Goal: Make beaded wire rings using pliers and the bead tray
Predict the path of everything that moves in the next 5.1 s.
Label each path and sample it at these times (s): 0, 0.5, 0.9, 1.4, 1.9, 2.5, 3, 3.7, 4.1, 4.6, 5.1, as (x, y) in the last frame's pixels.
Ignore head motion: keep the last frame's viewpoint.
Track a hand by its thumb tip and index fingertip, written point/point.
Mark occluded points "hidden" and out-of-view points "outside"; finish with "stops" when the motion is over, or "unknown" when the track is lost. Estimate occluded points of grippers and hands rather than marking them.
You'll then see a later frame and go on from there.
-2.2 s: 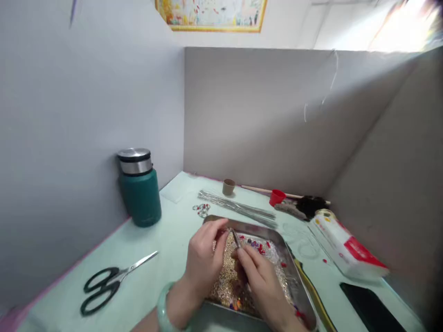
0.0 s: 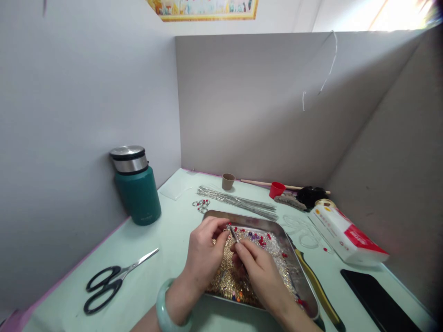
right hand: (236, 244)/(238, 263) (236, 244)/(233, 261) (236, 244)/(232, 261) (237, 245)/(239, 266) (237, 246)/(238, 265) (237, 247)/(239, 263) (236, 244)/(230, 256) (237, 243)/(231, 256) (237, 243)/(232, 260) (236, 243)/(232, 258) (234, 246)/(234, 264)

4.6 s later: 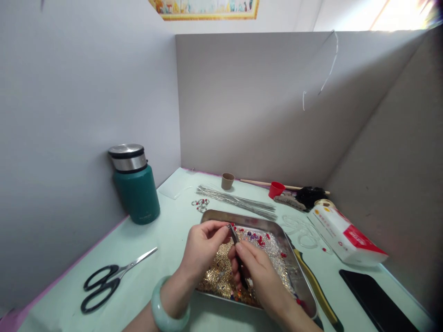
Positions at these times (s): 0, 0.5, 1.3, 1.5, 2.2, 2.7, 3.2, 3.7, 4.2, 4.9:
left hand: (231, 227)/(232, 228) (225, 230)/(227, 229) (227, 228)/(228, 219) (231, 235)/(239, 222) (226, 223)/(235, 222) (227, 225)/(232, 228) (224, 219)/(225, 222) (229, 225)/(230, 225) stops
right hand: (234, 243)/(230, 257) (232, 245)/(233, 263) (235, 246)/(238, 265) (237, 247)/(237, 267) (237, 243)/(238, 265) (234, 243)/(236, 263) (235, 244)/(234, 259) (234, 242)/(233, 258) (234, 243)/(235, 261) (235, 242)/(238, 263)

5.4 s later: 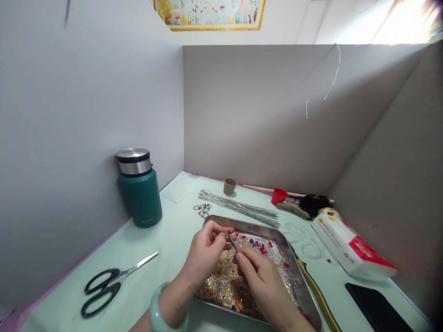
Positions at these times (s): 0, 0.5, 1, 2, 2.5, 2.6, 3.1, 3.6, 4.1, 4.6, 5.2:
left hand: (226, 231)/(227, 234) (228, 232)/(227, 234) (231, 235)/(229, 235) (233, 235)/(236, 225) (231, 233)/(233, 226) (232, 233)/(233, 226) (233, 230)/(233, 231) (232, 229)/(232, 230) (229, 230)/(229, 237) (226, 240)/(225, 241) (233, 234)/(233, 233)

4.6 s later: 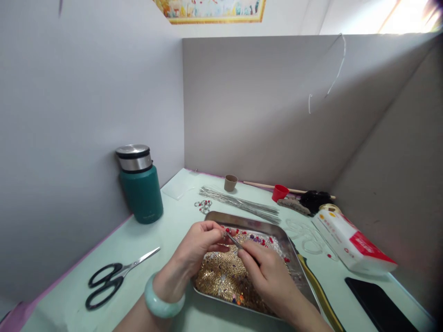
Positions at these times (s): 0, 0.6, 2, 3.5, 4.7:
left hand: (227, 235)/(225, 236) (234, 230)/(234, 228) (234, 232)/(235, 235) (231, 225)/(227, 223) (234, 232)/(234, 232)
right hand: (241, 251)/(245, 266) (241, 245)/(245, 265) (239, 246)/(238, 265) (240, 244)/(233, 257) (241, 246)/(237, 262)

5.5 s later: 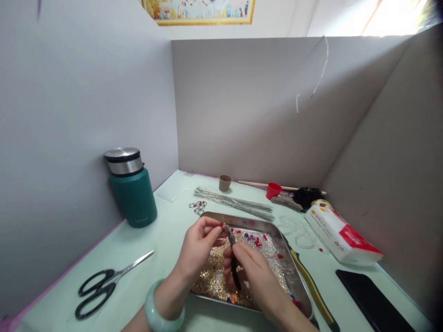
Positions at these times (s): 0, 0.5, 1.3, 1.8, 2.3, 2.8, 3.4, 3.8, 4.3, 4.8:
small black-handled pliers: (232, 243) (234, 243) (232, 243) (232, 243) (232, 246) (234, 245) (237, 247) (245, 242) (246, 245) (242, 247)
beaded wire ring: (224, 226) (226, 228) (225, 226) (225, 226) (227, 229) (229, 229) (235, 236) (246, 234) (247, 236) (239, 240)
left hand: (225, 226)/(221, 227) (229, 229)/(225, 229) (226, 229)/(225, 223) (224, 227)/(225, 223) (227, 231)/(229, 225) (228, 230)/(232, 225) (234, 240)/(238, 229) (243, 260)/(243, 245) (244, 266)/(240, 266) (241, 252)/(243, 236)
right hand: (232, 243)/(227, 258) (231, 243)/(227, 258) (233, 243)/(224, 257) (232, 242)/(224, 255) (227, 247)/(226, 260) (230, 249)/(234, 266) (234, 251)/(235, 268) (240, 246)/(237, 258) (242, 251)/(244, 268) (235, 251)/(233, 263)

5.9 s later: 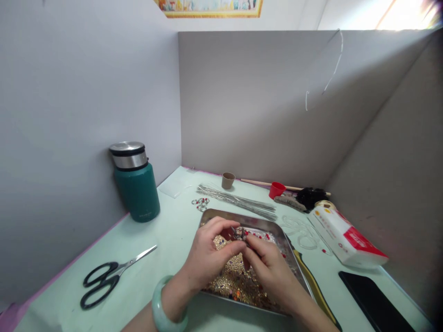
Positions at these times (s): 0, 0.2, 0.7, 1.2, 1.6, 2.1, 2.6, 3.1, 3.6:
small black-handled pliers: (244, 240) (247, 238) (247, 240) (243, 241) (244, 240) (251, 234) (257, 234) (257, 234) (248, 240)
beaded wire ring: (239, 232) (246, 230) (247, 234) (237, 234) (229, 223) (230, 226) (239, 239) (238, 234) (228, 234)
left hand: (243, 244)/(242, 227) (244, 245)/(242, 223) (249, 252)/(251, 245) (242, 244)/(241, 228) (231, 229)/(229, 214) (234, 231)/(231, 218) (242, 242)/(242, 231) (243, 240)/(241, 237) (232, 226)/(232, 234)
right hand: (241, 245)/(248, 263) (244, 241)/(238, 247) (244, 244)/(238, 251) (239, 246)/(247, 262) (240, 244)/(233, 248) (246, 237)/(239, 247) (244, 236)/(241, 237) (244, 235)/(241, 236) (238, 243)/(235, 250)

